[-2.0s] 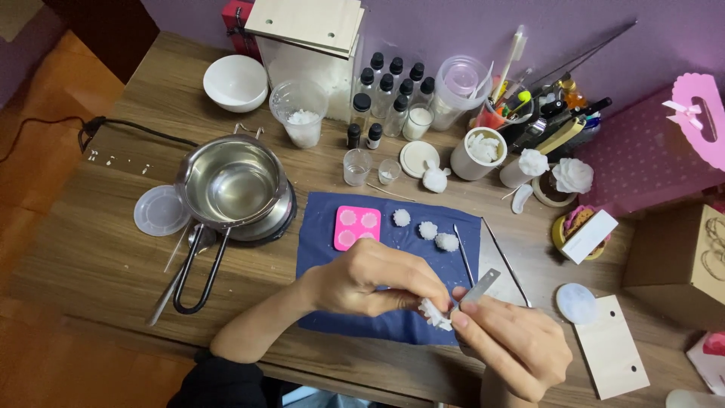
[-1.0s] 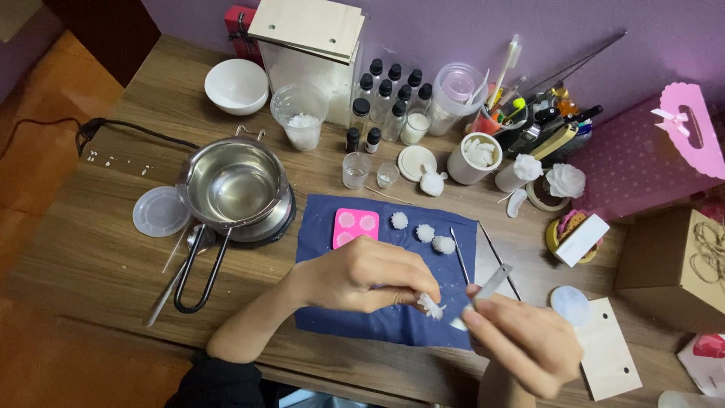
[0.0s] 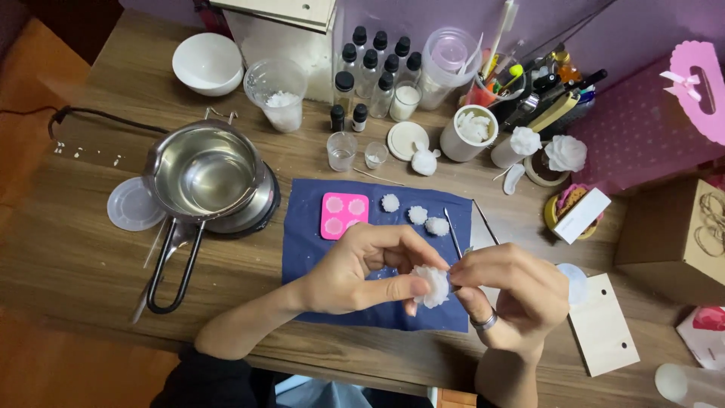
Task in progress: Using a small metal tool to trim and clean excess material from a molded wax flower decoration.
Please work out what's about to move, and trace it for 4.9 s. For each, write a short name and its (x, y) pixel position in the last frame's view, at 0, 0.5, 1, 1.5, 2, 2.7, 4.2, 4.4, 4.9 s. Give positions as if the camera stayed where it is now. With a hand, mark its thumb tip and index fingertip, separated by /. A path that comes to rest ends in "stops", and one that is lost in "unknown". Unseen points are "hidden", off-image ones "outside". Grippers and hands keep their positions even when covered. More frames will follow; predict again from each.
white wax flower: (431, 286) (431, 282) (430, 277) (432, 273) (431, 272) (430, 270) (422, 283) (422, 290) (422, 312)
flat metal blade: (475, 261) (476, 251) (481, 248) (476, 250) (471, 252) hidden (471, 282) (471, 286) (468, 291)
left hand: (429, 292)/(442, 270) (428, 289)/(444, 268) (427, 280)/(441, 262) (429, 278)/(445, 259) (430, 277)/(445, 257) (430, 274)/(446, 257) (412, 278)/(419, 270) (408, 281)/(416, 280) (409, 298)/(420, 297)
right hand: (460, 284)/(458, 280) (467, 283)/(461, 279) (478, 270)/(458, 275) (487, 265)/(454, 275) (488, 271)/(454, 269) (474, 287)/(450, 280) (460, 309)/(466, 296) (456, 306)/(460, 299) (471, 324)/(456, 310)

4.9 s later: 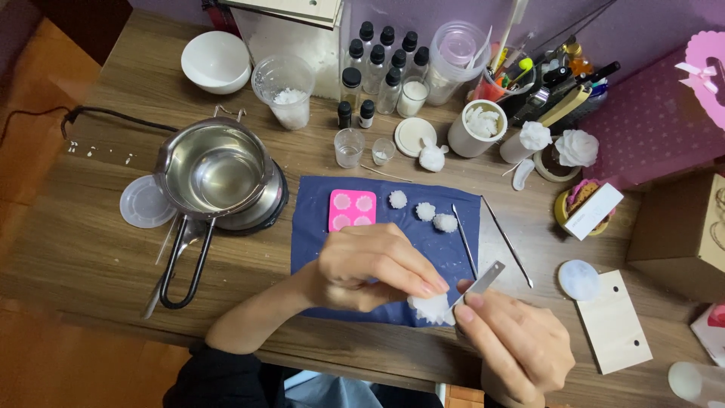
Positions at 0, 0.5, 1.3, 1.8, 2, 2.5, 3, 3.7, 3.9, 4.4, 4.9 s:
white wax flower: (431, 307) (425, 317) (428, 315) (416, 256) (414, 257) (401, 317) (409, 324) (383, 323) (375, 323) (356, 323) (331, 317)
flat metal blade: (477, 287) (472, 289) (478, 298) hidden hidden hidden (506, 308) (495, 233) (494, 227) hidden hidden
left hand: (417, 294)/(428, 293) (407, 289)/(426, 302) (420, 315)/(436, 301) (414, 257)/(418, 253) (410, 252)/(416, 252) (399, 318)/(398, 313) (405, 325)/(405, 318) (405, 325)/(411, 317) (405, 324)/(410, 318) (356, 322)/(352, 320) (332, 317)/(329, 316)
right hand: (480, 320)/(464, 306) (465, 332)/(456, 318) (469, 312)/(467, 317) (494, 287)/(454, 284) (472, 286)/(447, 242) (456, 336)/(457, 331) (507, 290)/(508, 296) (497, 211)/(493, 218) (495, 209)/(490, 214) (435, 278)/(426, 282) (454, 290)/(451, 296)

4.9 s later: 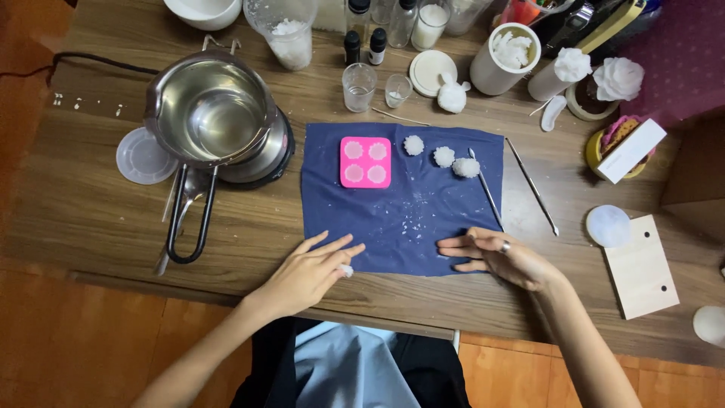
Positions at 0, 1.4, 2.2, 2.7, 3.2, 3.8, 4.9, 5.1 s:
white wax flower: (347, 271) (458, 204) (442, 190) (449, 190) (467, 194) (472, 202) (471, 222) (470, 224)
flat metal blade: hidden (527, 222) (518, 203) (517, 205) (524, 213) (522, 209) (501, 223) (500, 224)
left hand: (348, 271)/(345, 270) (451, 194)/(452, 191) (444, 200)/(415, 188) (448, 197)/(430, 180) (459, 188)/(474, 167) (471, 201)/(482, 176) (461, 215)/(470, 198) (466, 216)/(474, 199)
right hand: (475, 241)/(471, 247) (522, 234)/(513, 238) (532, 214)/(541, 201) (539, 205)/(538, 203) (505, 244)/(514, 224) (499, 223)/(514, 218) (487, 235)/(498, 236) (489, 236)/(498, 239)

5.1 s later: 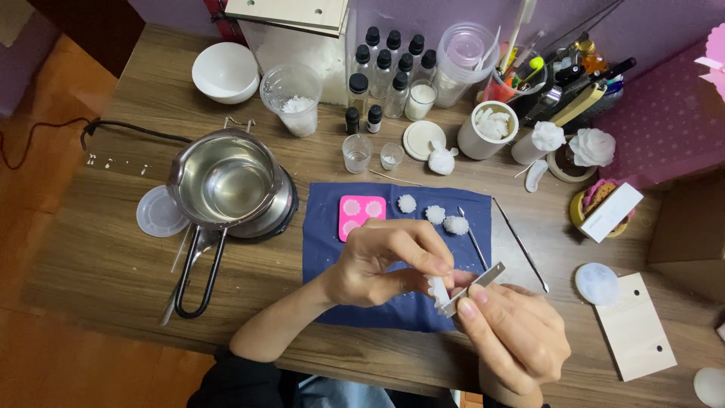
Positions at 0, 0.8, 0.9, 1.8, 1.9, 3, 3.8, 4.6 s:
white wax flower: (438, 292) (439, 299) (439, 299) (428, 288) (428, 285) (432, 264) (430, 281) (428, 292)
flat metal blade: (472, 289) (473, 288) (473, 289) (539, 290) (550, 286) (503, 251) (490, 285) (499, 297)
left hand: (437, 284)/(440, 271) (435, 290)/(437, 277) (436, 287)/(438, 278) (427, 292)/(452, 276) (426, 288)/(447, 280) (438, 274)/(444, 257) (421, 276)/(428, 274) (415, 286)/(427, 285)
right hand: (464, 299)/(471, 303) (467, 307)/(467, 310) (464, 303)/(467, 310) (534, 296)/(559, 304) (554, 275)/(563, 294) (489, 266)/(485, 265) (476, 304)/(475, 301) (488, 328)/(481, 312)

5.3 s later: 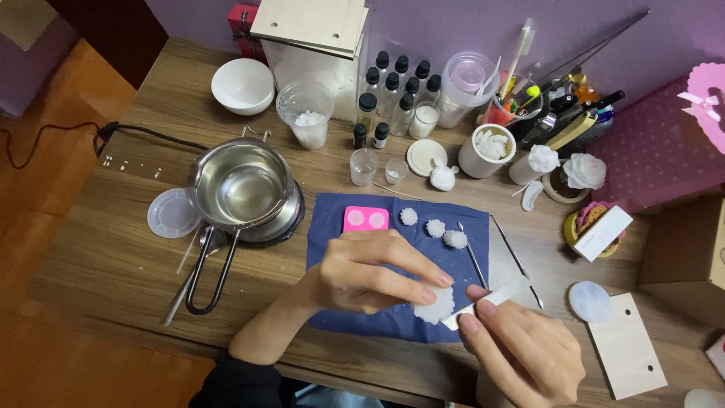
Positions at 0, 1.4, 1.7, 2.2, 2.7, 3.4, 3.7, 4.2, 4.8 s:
white wax flower: (434, 304) (430, 313) (428, 315) (429, 287) (446, 290) (450, 276) (451, 279) (452, 280) (451, 285)
flat metal blade: (487, 303) (479, 304) (478, 302) (492, 295) (479, 271) (490, 258) (495, 252) stops
left hand: (416, 291)/(431, 298) (416, 301)/(433, 299) (423, 308)/(434, 301) (428, 283)/(439, 273) (445, 289)/(462, 278) (449, 282)/(461, 257) (447, 284)/(460, 262) (450, 282)/(461, 267) (447, 281)/(462, 270)
right hand: (465, 317)/(465, 317) (470, 321)/(455, 323) (469, 324)/(454, 320) (482, 318)/(491, 306) (487, 287)/(474, 285) (485, 280)/(480, 281) (485, 284)/(476, 280) (487, 284)/(476, 278) (490, 272)/(474, 281)

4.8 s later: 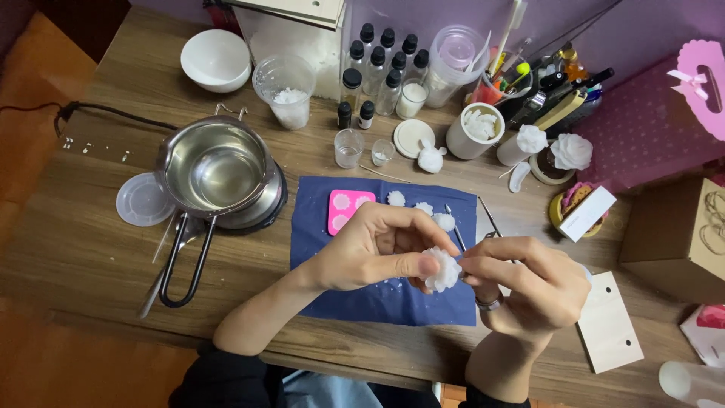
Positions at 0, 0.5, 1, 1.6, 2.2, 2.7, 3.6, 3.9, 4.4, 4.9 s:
white wax flower: (441, 270) (443, 269) (444, 267) (440, 257) (439, 256) (439, 253) (438, 262) (441, 260) (424, 291) (426, 301)
flat metal blade: (487, 238) (485, 238) (486, 239) (491, 237) (475, 235) hidden hidden hidden (483, 284) (486, 294)
left hand: (438, 266)/(452, 254) (441, 264)/(455, 253) (442, 265)/(454, 251) (443, 260)/(450, 240) (445, 256)/(453, 239) (445, 251)/(453, 235) (436, 260)/(445, 246) (441, 267)/(445, 243) (419, 283)/(423, 281) (420, 294)/(424, 289)
right hand: (481, 256)/(465, 264) (489, 259)/(466, 267) (490, 250)/(465, 265) (495, 255)/(466, 257) (481, 239)/(453, 268) (477, 240)/(452, 265) (471, 274)/(464, 276) (474, 275)/(471, 276) (464, 317)/(471, 298) (468, 324)/(474, 309)

